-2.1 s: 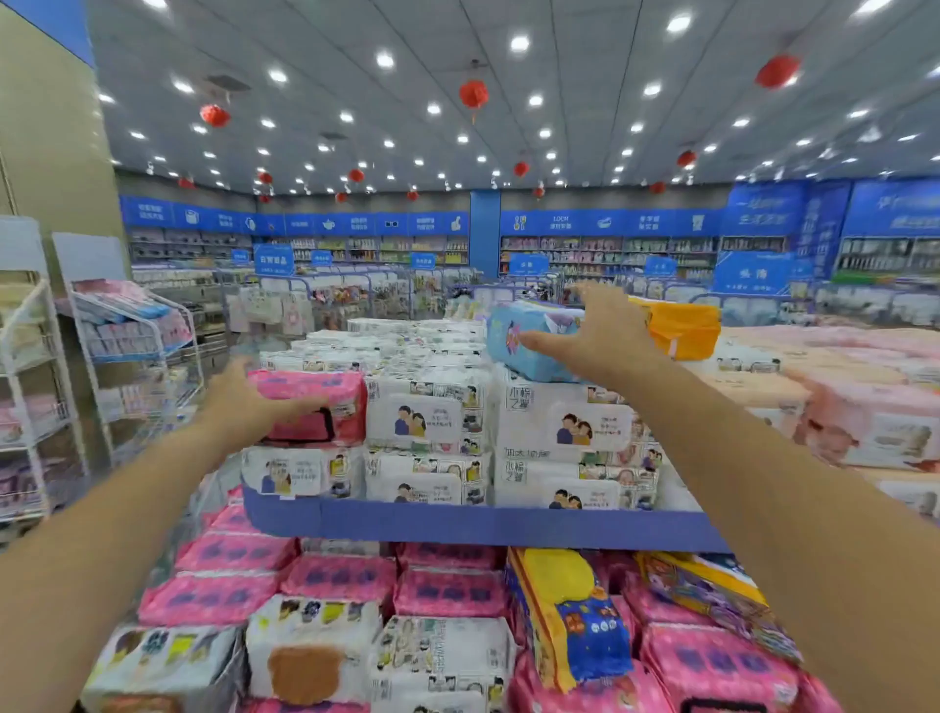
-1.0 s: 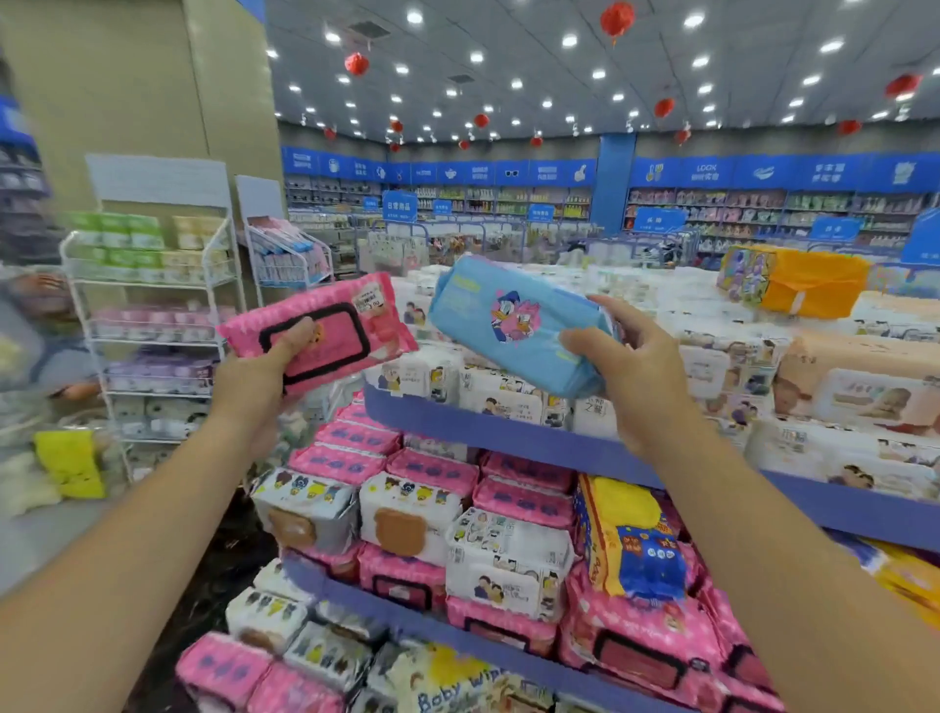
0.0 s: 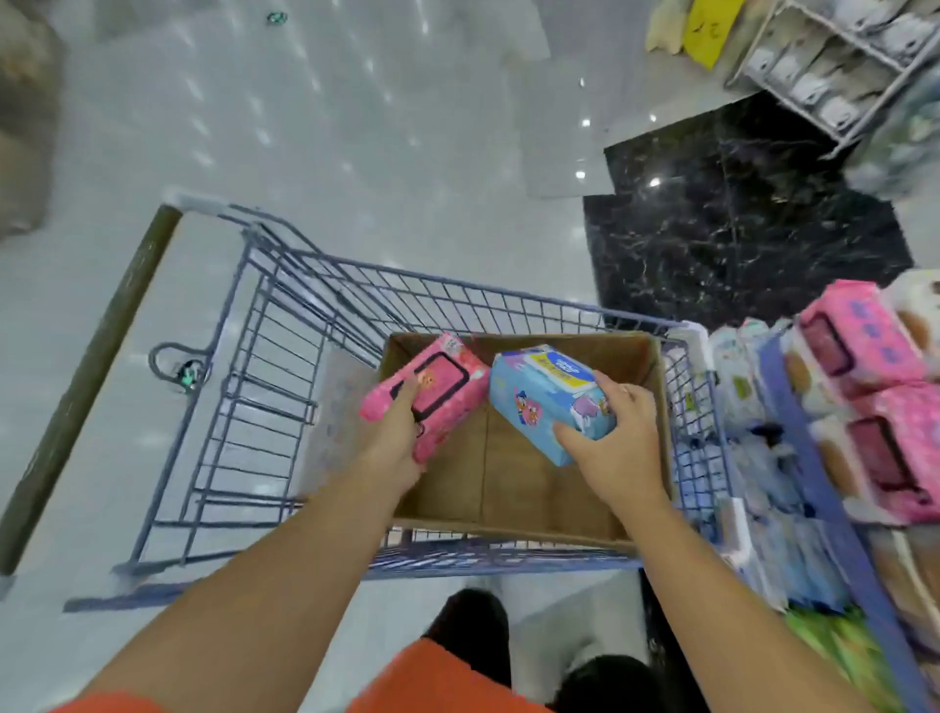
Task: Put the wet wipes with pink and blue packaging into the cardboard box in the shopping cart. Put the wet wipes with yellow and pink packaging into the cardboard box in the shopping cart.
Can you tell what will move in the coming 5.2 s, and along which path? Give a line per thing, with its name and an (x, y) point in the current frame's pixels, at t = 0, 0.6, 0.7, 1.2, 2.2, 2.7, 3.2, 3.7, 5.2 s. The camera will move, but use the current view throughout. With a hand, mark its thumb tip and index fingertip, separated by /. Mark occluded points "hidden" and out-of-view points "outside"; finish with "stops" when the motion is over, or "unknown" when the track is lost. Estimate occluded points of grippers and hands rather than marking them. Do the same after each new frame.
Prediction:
pink wipes pack with black-rimmed lid: (429, 394) (436, 412) (434, 410) (431, 390) hidden hidden hidden hidden hidden
blue Donald Duck wipes pack: (549, 400) (502, 424) (492, 427) (482, 400) hidden hidden hidden hidden (467, 410)
left hand: (417, 379)/(439, 395) (427, 405)/(441, 416) (422, 406)/(435, 420) (443, 397)/(445, 403) unknown
right hand: (559, 433)/(590, 380) (475, 445)/(510, 411) (472, 444)/(496, 416) (475, 415)/(484, 391) unknown

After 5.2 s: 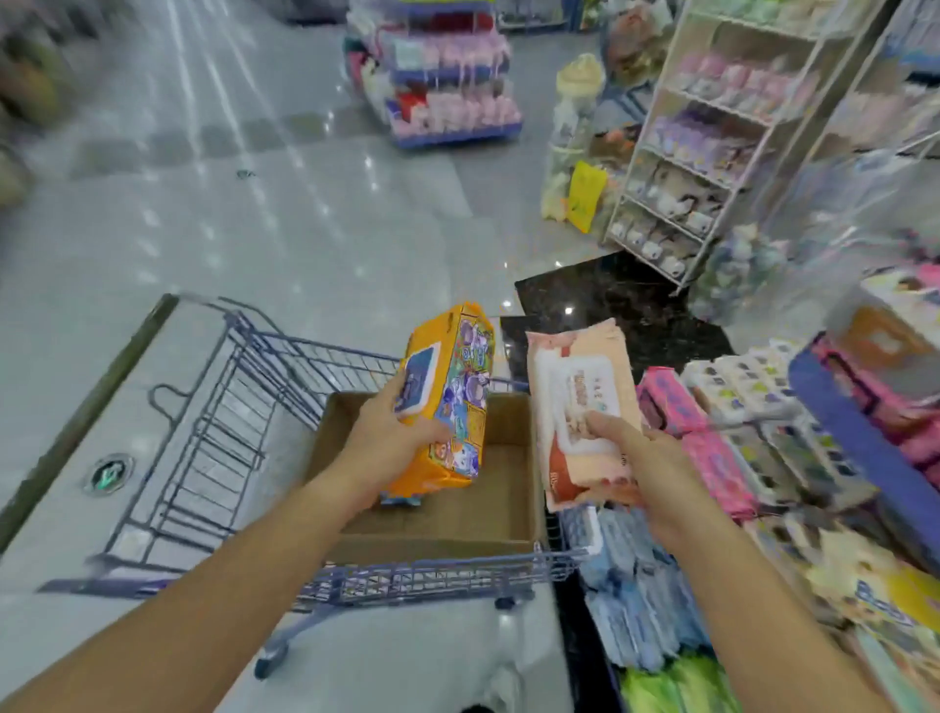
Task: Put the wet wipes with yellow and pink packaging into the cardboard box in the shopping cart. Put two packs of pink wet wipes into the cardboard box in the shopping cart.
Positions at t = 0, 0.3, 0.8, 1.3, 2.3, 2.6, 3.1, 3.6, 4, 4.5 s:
orange-yellow wipes pack with blue lid: (441, 400) (411, 456) (449, 469) (451, 449) (489, 429) stops
pale peach-pink wipes pack: (585, 415) (488, 444) (489, 469) (489, 446) (497, 436) stops
pink wipes pack with black-rimmed lid: (671, 400) (671, 400) (671, 400) (671, 400) (671, 400) (670, 408) (669, 409) (508, 363) (377, 412) (378, 412)
pink wipes pack with black-rimmed lid: (717, 470) (717, 470) (717, 470) (717, 470) (717, 470) (714, 456) (709, 459) (586, 391) (451, 409) (413, 407)
left hand: (451, 434)/(439, 383) (427, 470)/(404, 439) (461, 486)/(444, 453) (467, 471)/(452, 441) (654, 410)/(682, 371) (676, 425)/(709, 395) (663, 412)/(676, 386) (514, 367)/(509, 357) (389, 414)/(380, 412) (382, 412)/(382, 411)
right hand: (578, 420)/(578, 427) (480, 444)/(489, 458) (481, 468)/(491, 477) (484, 448)/(496, 458) (688, 432)/(721, 435) (706, 450)/(739, 444) (691, 458)/(729, 449) (573, 395)/(587, 389) (443, 415)/(456, 407) (410, 412)/(421, 412)

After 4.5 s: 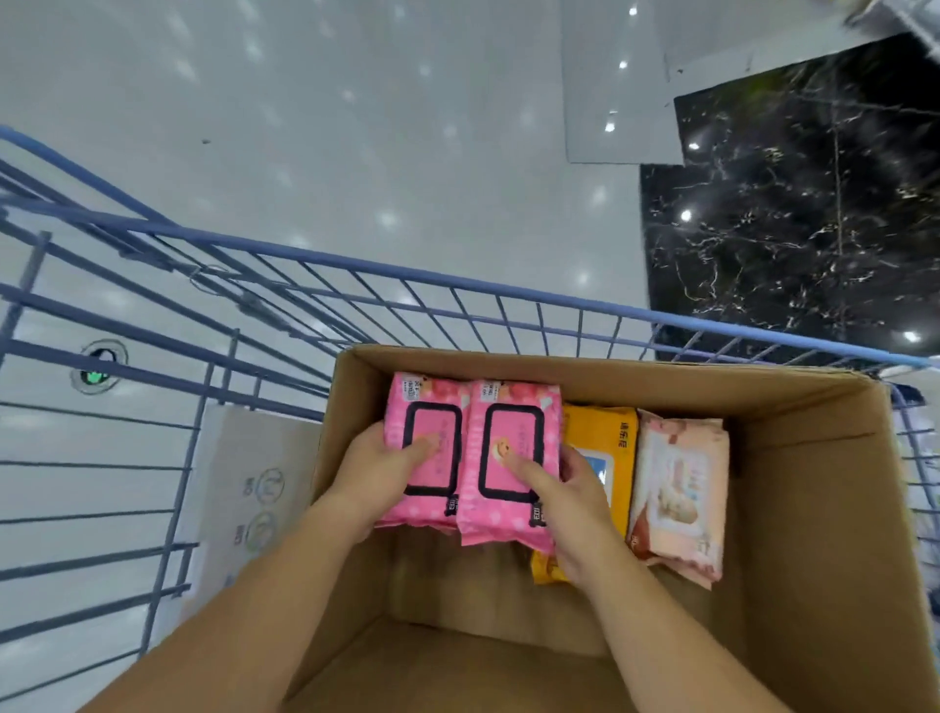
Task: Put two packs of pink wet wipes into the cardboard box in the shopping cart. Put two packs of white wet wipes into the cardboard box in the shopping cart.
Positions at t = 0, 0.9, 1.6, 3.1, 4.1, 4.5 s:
pink wipes pack with black-rimmed lid: (425, 450) (449, 381) stops
pink wipes pack with black-rimmed lid: (510, 460) (552, 389) stops
silvery white wipes pack with brown bear lid: hidden hidden hidden hidden (658, 432) (635, 406)
white wipes pack with brown bear lid: hidden hidden hidden hidden (788, 467) (739, 425)
left hand: (433, 437)/(435, 427) outside/(816, 370) unknown
right hand: (500, 463)/(520, 442) outside unknown

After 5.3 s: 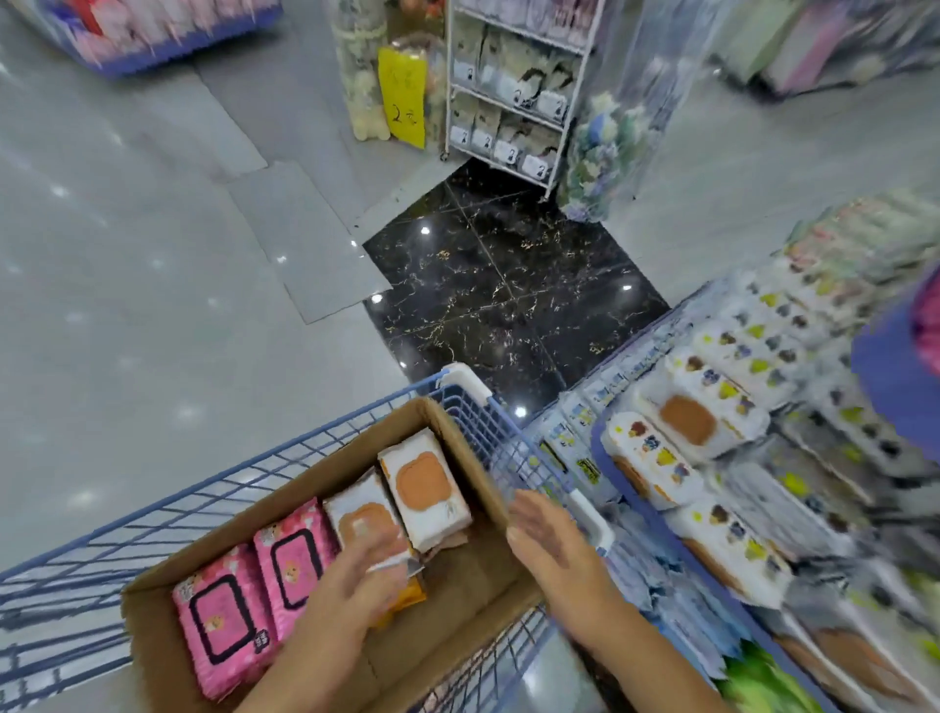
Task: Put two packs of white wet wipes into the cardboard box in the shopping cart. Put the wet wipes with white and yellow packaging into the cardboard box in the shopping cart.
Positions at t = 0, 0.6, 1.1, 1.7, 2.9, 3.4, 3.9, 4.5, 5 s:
white wipes pack with family cartoon: outside outside outside outside (218, 659) outside outside outside outside
blue and yellow wipes pack: hidden hidden hidden hidden (396, 599) (387, 621) (406, 661) (428, 694) outside
left hand: (421, 571)/(413, 534) outside outside outside (222, 682)/(195, 654) outside/(282, 710) outside/(320, 659) outside/(350, 665) outside/(349, 692)

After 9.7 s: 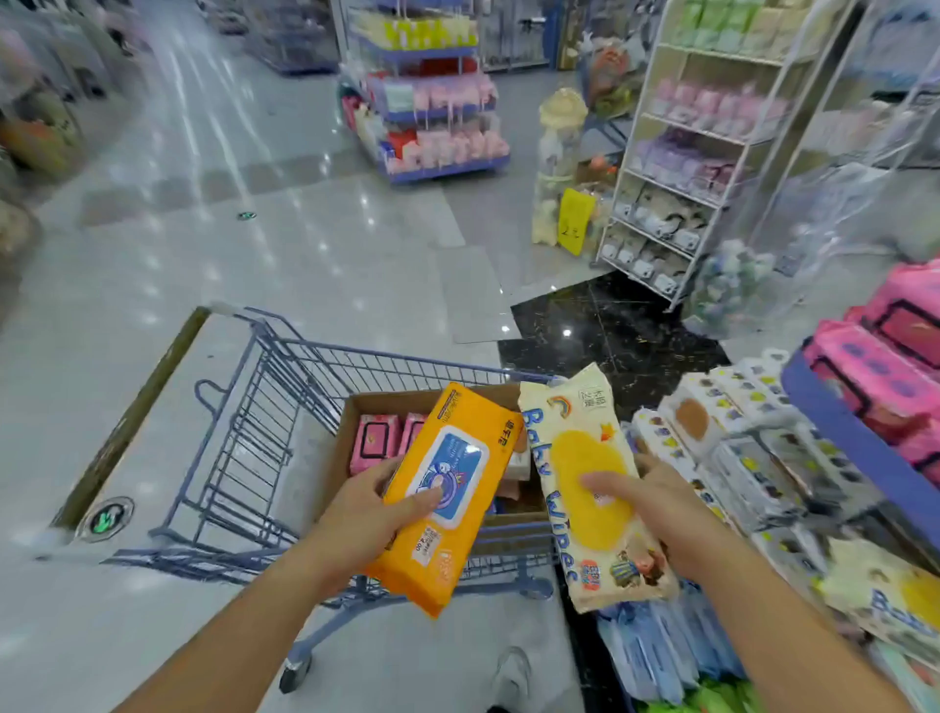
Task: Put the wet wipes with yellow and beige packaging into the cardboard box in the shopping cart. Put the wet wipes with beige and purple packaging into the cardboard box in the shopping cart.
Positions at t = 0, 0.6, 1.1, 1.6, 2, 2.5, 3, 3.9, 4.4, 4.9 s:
orange-yellow wipes pack with blue lid: (444, 492) (375, 465) (387, 509) (389, 497) (395, 490) (395, 490) hidden hidden hidden hidden
beige Baby Wipes pack with yellow lid: (593, 488) (491, 446) (489, 513) (484, 501) (493, 499) (493, 499) (493, 499) hidden hidden hidden
beige Baby Wipes pack with yellow lid: (886, 591) (886, 591) (886, 591) (886, 591) (886, 591) (886, 591) (886, 591) outside outside outside
left hand: (442, 497)/(433, 473) (381, 460)/(377, 437) (376, 503)/(391, 490) (395, 521)/(404, 475) (412, 481)/(413, 442) (512, 370)/(514, 342) (709, 421)/(742, 378) (927, 654)/(929, 612) outside outside
right hand: (581, 484)/(589, 469) (480, 446)/(491, 416) (488, 504)/(486, 486) (449, 503)/(477, 487) (467, 457)/(489, 453) (571, 393)/(596, 388) (769, 464)/(829, 469) outside outside outside

